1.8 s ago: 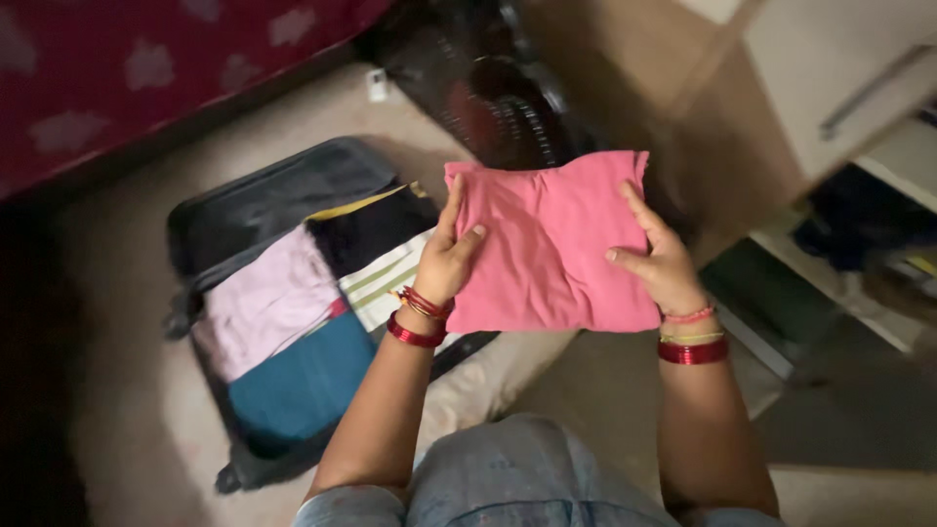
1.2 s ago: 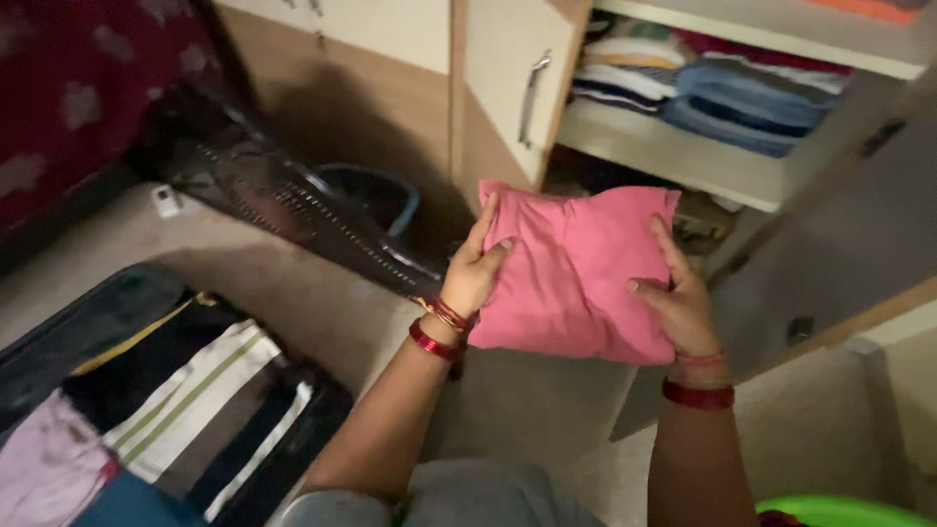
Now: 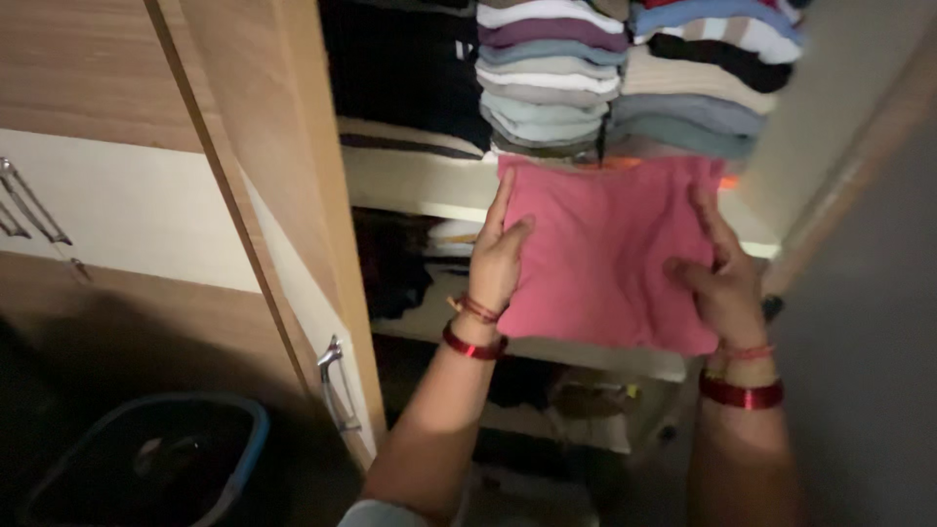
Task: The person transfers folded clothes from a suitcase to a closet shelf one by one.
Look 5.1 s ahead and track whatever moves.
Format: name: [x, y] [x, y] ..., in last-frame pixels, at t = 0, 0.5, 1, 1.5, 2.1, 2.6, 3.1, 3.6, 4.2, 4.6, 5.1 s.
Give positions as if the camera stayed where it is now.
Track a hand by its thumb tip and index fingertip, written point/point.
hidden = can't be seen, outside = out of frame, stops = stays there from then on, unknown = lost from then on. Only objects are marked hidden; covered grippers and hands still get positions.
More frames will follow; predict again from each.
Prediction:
folded pink garment: [611, 256] [602, 67] outside outside outside outside outside outside hidden hidden hidden
left hand: [527, 223]/[510, 173] [520, 40]/outside outside outside outside outside outside [583, 50]/[578, 15] [566, 179]/[565, 137] [542, 271]/[543, 226] [498, 469]/[481, 412]
right hand: [677, 265]/[695, 192] [659, 72]/outside outside outside outside outside outside [593, 40]/[585, 34] [574, 156]/[574, 138] [550, 256]/[550, 226] [498, 466]/[495, 421]

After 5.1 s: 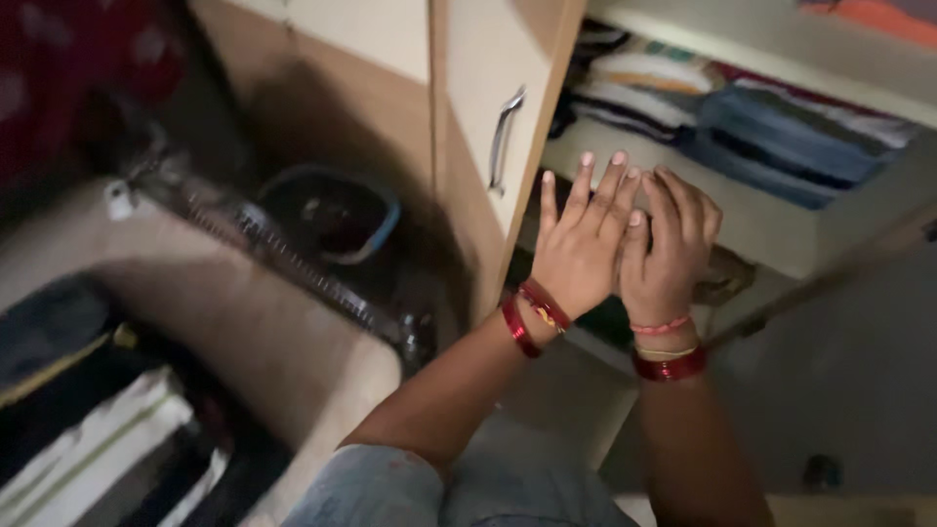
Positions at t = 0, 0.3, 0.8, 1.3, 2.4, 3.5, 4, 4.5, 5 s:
folded striped sweater: [110, 465] [110, 465] [110, 465] [110, 465] [126, 467] [147, 457] [171, 453] [146, 471] [142, 475]
left hand: [629, 220]/[633, 170] [517, 293]/[506, 242] [225, 389]/[185, 344] [39, 510]/outside outside [79, 520]/outside [143, 505]/[107, 515] outside/[52, 505] outside
right hand: [636, 208]/[645, 176] [520, 290]/[522, 252] [206, 394]/[193, 356] outside outside [145, 489]/[138, 467] outside [229, 414]/[211, 425] [183, 441]/[198, 398]

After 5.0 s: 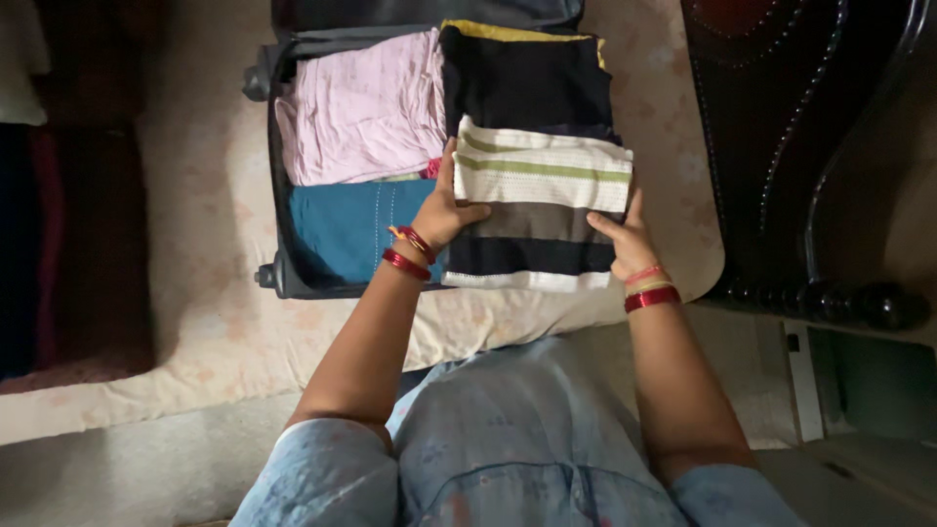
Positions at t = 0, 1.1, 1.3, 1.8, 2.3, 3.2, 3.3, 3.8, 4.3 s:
folded striped sweater: [537, 209] [840, 320] outside outside outside hidden hidden hidden hidden
left hand: [485, 213]/[453, 141] [753, 262]/[815, 144] [928, 352]/outside outside outside unknown
right hand: [590, 216]/[614, 183] outside outside outside outside unknown

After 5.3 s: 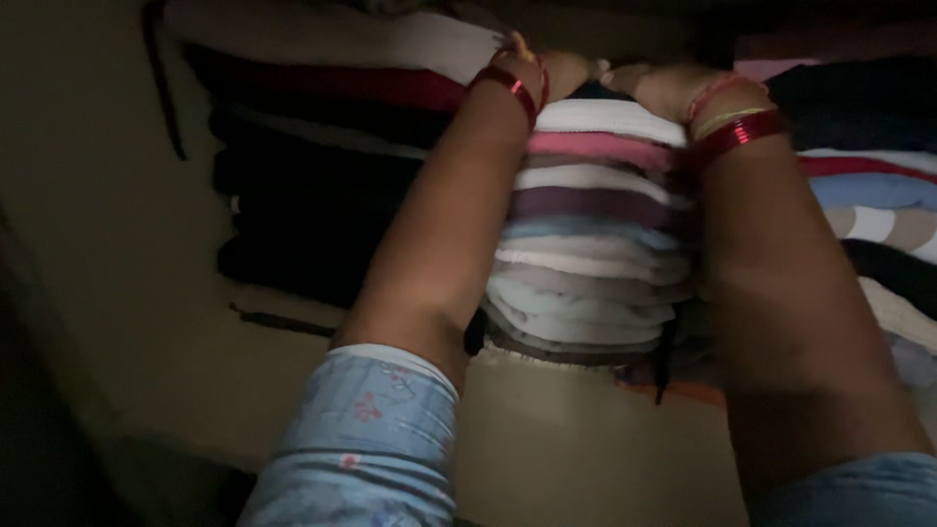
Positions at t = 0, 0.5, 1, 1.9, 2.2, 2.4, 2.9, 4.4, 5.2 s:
folded striped sweater: [603, 105] [604, 126] [614, 121] hidden hidden hidden hidden hidden hidden
left hand: [579, 70]/[573, 70] [601, 91]/[584, 91] [624, 155]/[633, 89] outside unknown
right hand: [612, 77]/[625, 90] [609, 97]/[614, 98] [627, 175]/[642, 113] outside unknown

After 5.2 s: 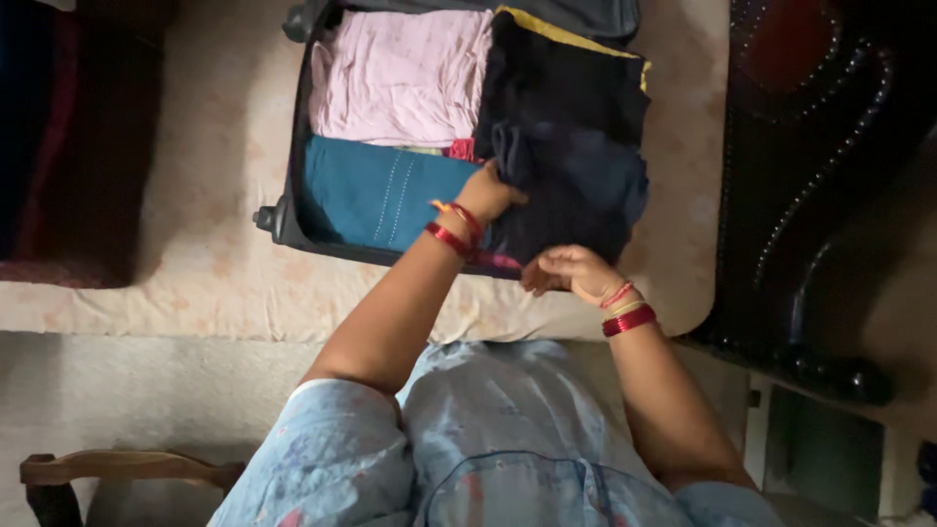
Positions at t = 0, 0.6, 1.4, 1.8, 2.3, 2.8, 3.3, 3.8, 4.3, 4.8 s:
folded navy garment: [565, 193] [564, 202] [558, 211] [588, 221] [807, 329] outside outside outside outside hidden
left hand: [521, 197]/[504, 160] [503, 207]/[508, 186] [518, 210]/[486, 117] [538, 211]/[563, 143] [741, 293]/[826, 227] outside outside unknown
right hand: [545, 255]/[533, 265] [696, 241]/[630, 213] [606, 242]/[651, 169] [624, 250]/[655, 186] [821, 384]/outside outside outside outside unknown

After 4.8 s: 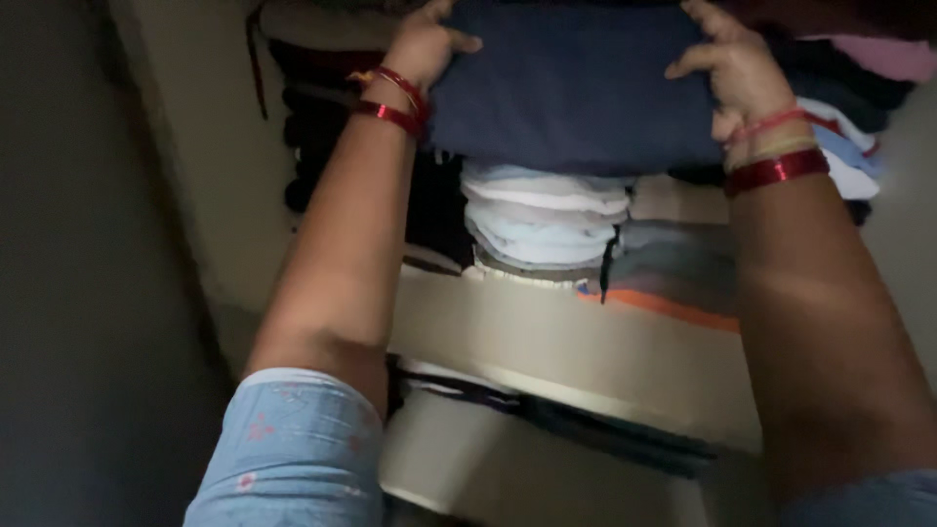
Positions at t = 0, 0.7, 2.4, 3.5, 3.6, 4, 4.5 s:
folded navy garment: [574, 88] [578, 58] [491, 79] hidden hidden hidden hidden
left hand: [478, 44]/outside [505, 12]/[489, 4] [582, 89]/[574, 84] [523, 375]/[513, 310] [506, 414]/[496, 343] outside outside
right hand: [680, 72]/[677, 0] [647, 18]/[676, 26] [590, 65]/[591, 63] [490, 381]/[512, 321] [472, 426]/[494, 356] outside outside

